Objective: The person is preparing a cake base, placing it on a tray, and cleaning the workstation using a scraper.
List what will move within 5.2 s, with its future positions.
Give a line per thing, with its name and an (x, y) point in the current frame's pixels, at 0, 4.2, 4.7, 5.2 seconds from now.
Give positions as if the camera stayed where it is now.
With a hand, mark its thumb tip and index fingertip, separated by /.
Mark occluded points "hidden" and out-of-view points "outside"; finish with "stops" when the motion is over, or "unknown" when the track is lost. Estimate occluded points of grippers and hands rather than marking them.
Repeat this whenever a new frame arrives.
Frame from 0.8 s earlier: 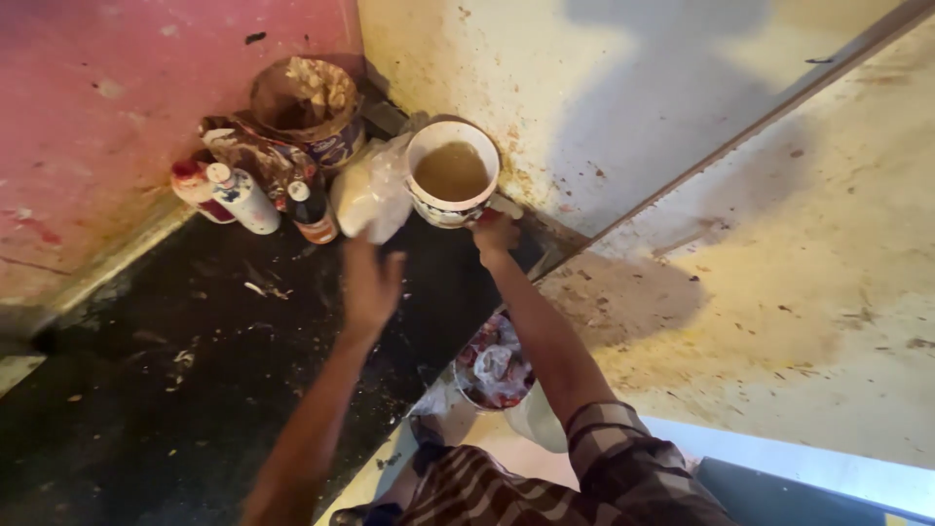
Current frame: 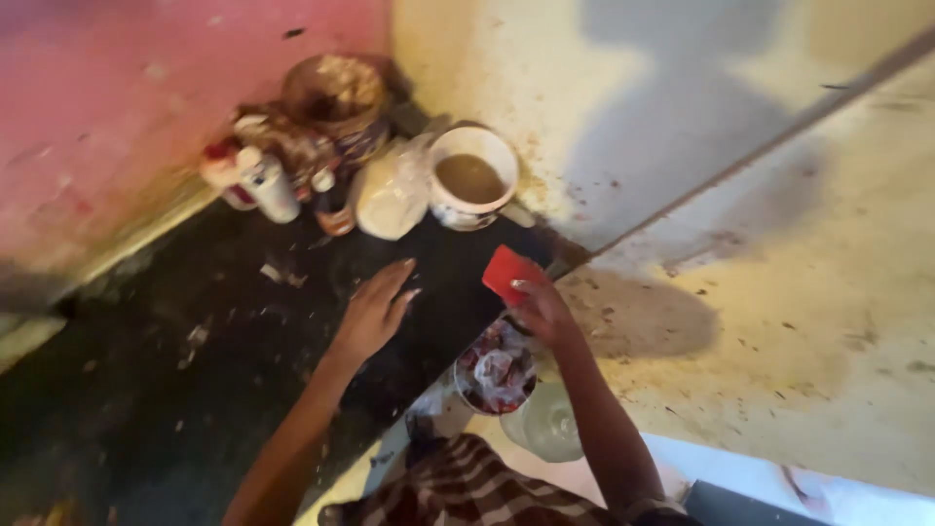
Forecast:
red plastic scraper: (505, 273) (150, 274) outside (33, 452)
right hand: (520, 271)/(520, 258) (138, 290)/(150, 281) outside (22, 470)/(15, 452)

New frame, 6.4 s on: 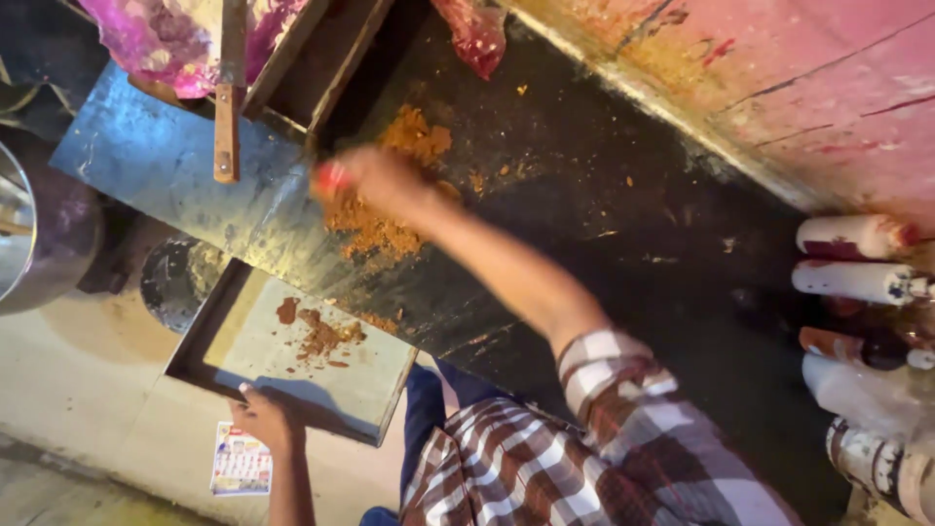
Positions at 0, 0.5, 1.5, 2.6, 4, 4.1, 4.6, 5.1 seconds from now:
red plastic scraper: (330, 178) (429, 64) (457, 186) (398, 51) (337, 351) (356, 366) (661, 132) (461, 346)
square metal baking tray: (294, 351) (313, 363) (322, 385) (267, 367) (325, 392) (337, 396) (387, 403) (404, 408)
pile of brown cake crumbs: (386, 190) (393, 194) (331, 388) (283, 373) (336, 403) (351, 408) (410, 399) (436, 414)
left hand: (246, 383)/(247, 379) (258, 401)/(264, 396) (258, 425)/(270, 417) (212, 425)/(234, 423) (260, 437)/(270, 428) (275, 433)/(283, 421) (329, 423)/(341, 419) (355, 454)/(364, 445)
right hand: (337, 175)/(327, 173) (444, 84)/(416, 68) (473, 198)/(466, 198) (420, 69)/(412, 54) (350, 344)/(345, 339) (374, 363)/(377, 355) (671, 148)/(668, 131) (482, 334)/(482, 330)

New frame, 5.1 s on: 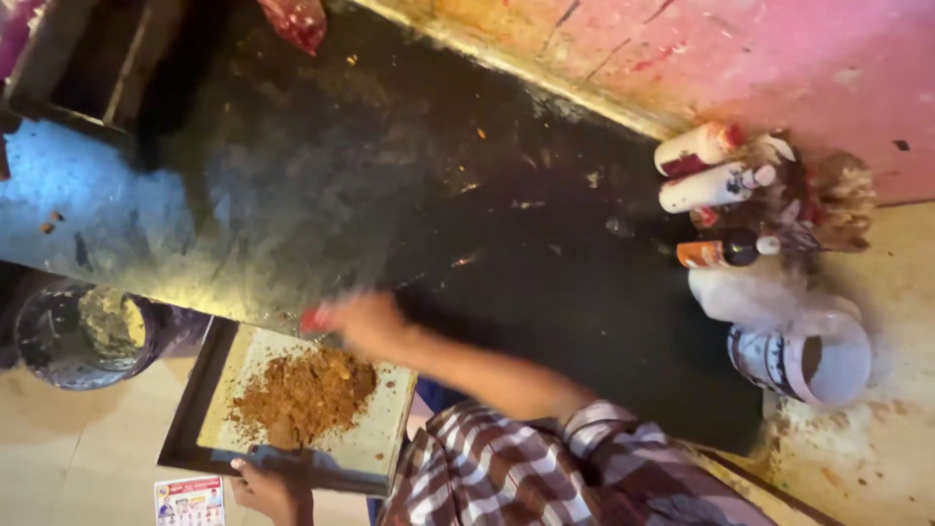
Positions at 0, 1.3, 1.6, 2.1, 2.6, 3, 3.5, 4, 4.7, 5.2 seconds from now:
red plastic scraper: (316, 319) (477, 255) (412, 377) (632, 418) (706, 419) (649, 345) (572, 301) (581, 199) (669, 221) (408, 213)
square metal baking tray: (292, 405) (324, 427) (319, 426) (352, 412) (354, 408) (349, 415) (330, 418) (315, 399) (301, 406) (290, 400)
pile of brown cake crumbs: (304, 396) (333, 421) (337, 422) (367, 410) (369, 401) (364, 411) (344, 413) (330, 387) (317, 393) (303, 392)
left hand: (236, 461)/(250, 451) (253, 487)/(267, 482) (258, 478)/(272, 467) (290, 455)/(300, 446) (288, 455)/(293, 439) (289, 464)/(296, 453) (265, 469)/(273, 455) (255, 444)/(261, 429) (249, 450)/(261, 438) (231, 459)/(243, 446)
right hand: (336, 302)/(339, 300) (467, 278)/(475, 260) (426, 397)/(433, 372) (616, 432)/(626, 417) (677, 412)/(691, 410) (606, 377)/(604, 373) (554, 312)/(569, 291) (567, 215)/(579, 203) (661, 206)/(676, 206) (398, 233)/(401, 220)

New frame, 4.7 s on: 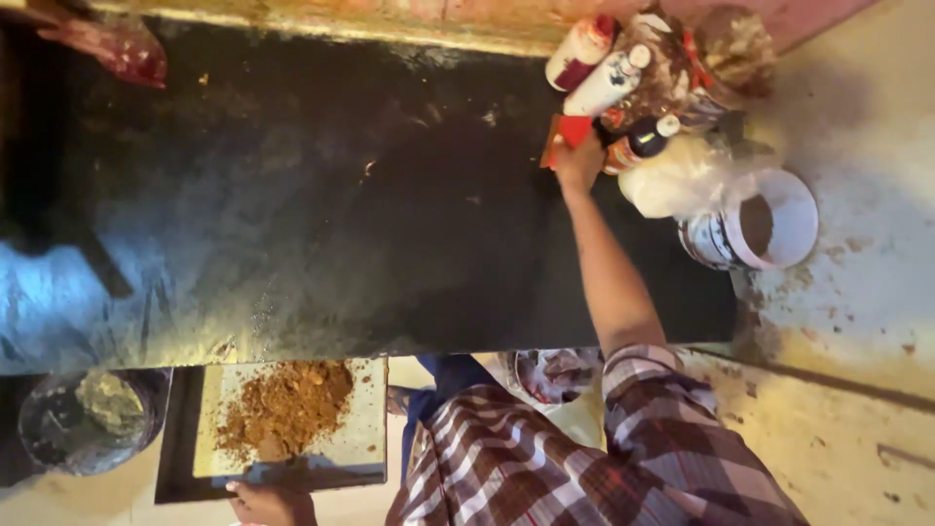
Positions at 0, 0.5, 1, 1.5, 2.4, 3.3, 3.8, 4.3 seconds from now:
red plastic scraper: (567, 139) (293, 213) (510, 210) (286, 354) (309, 376) (370, 163) (491, 122) (307, 100)
pile of brown cake crumbs: (288, 409) (273, 412) (290, 417) (300, 424) (296, 430) (278, 414) (273, 416) (269, 418)
left hand: (230, 479)/(245, 465) (214, 491)/(228, 477) (228, 498)/(238, 482) (233, 504)/(243, 487) (233, 500)/(243, 483) (283, 474)/(217, 497) unknown
right hand: (553, 126)/(570, 121) (289, 235)/(291, 222) (498, 216)/(499, 208) (293, 358)/(287, 351) (316, 373)/(310, 365) (366, 188)/(371, 179) (485, 130)/(491, 106) (324, 113)/(312, 111)

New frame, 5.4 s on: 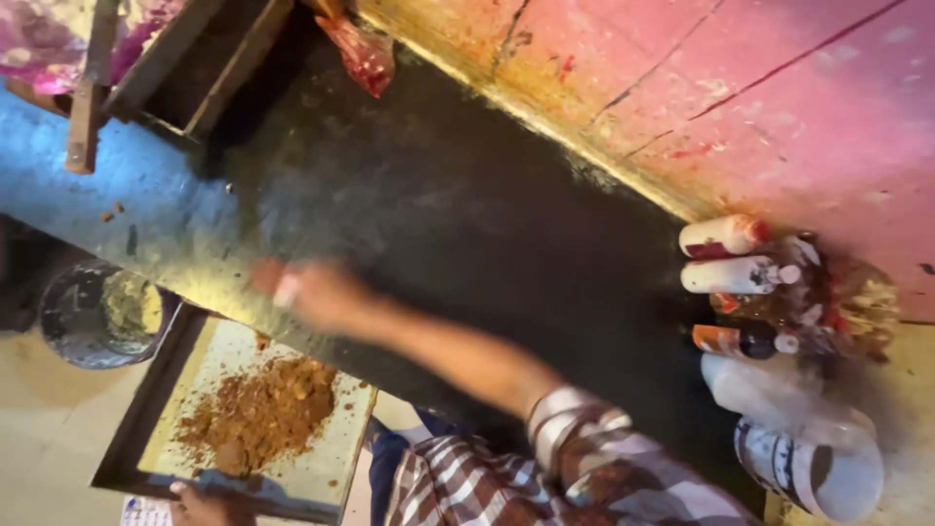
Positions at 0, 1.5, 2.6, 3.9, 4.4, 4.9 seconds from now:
red plastic scraper: (269, 278) (330, 181) (350, 213) (239, 237) (239, 237) (242, 228)
square metal baking tray: (238, 416) (148, 415) outside outside stops
pile of brown cake crumbs: (259, 415) (182, 404) (33, 296) (42, 192) stops
long wooden-handled palette knife: (96, 66) (96, 66) (96, 66) (96, 66) (96, 66) outside
left hand: (171, 484)/(197, 477) (38, 478)/(61, 472) outside outside outside (5, 142)/(44, 176)
right hand: (279, 293)/(289, 288) (287, 226)/(295, 226) (301, 246)/(304, 243) (180, 263)/(220, 241) (198, 218)/(215, 224) (76, 47)/(80, 42)

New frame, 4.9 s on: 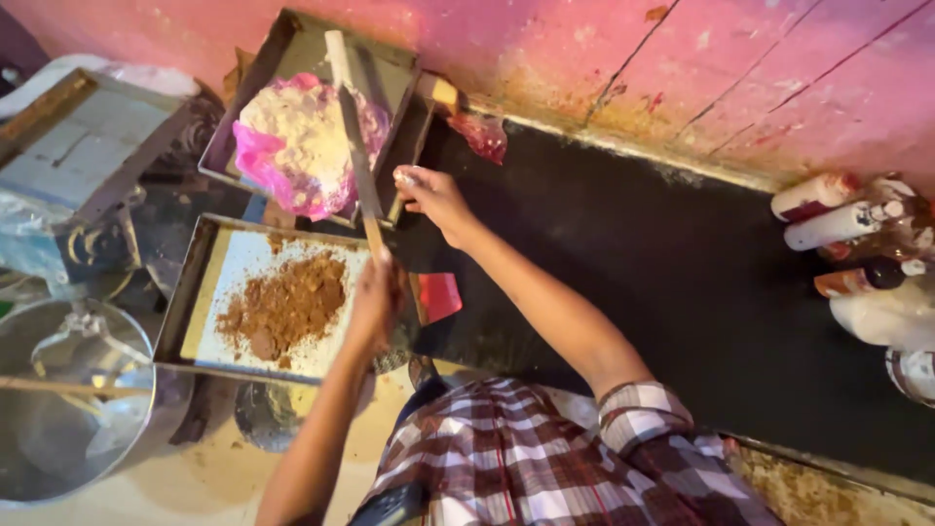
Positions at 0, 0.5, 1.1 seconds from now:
long wooden-handled palette knife: (358, 153) (545, 239) (682, 299)
left hand: (381, 252)/(395, 269) (458, 326)/(454, 338) (567, 351)/(564, 348)
right hand: (401, 184)/(394, 181) (587, 212)/(579, 207) (910, 278)/(913, 265)

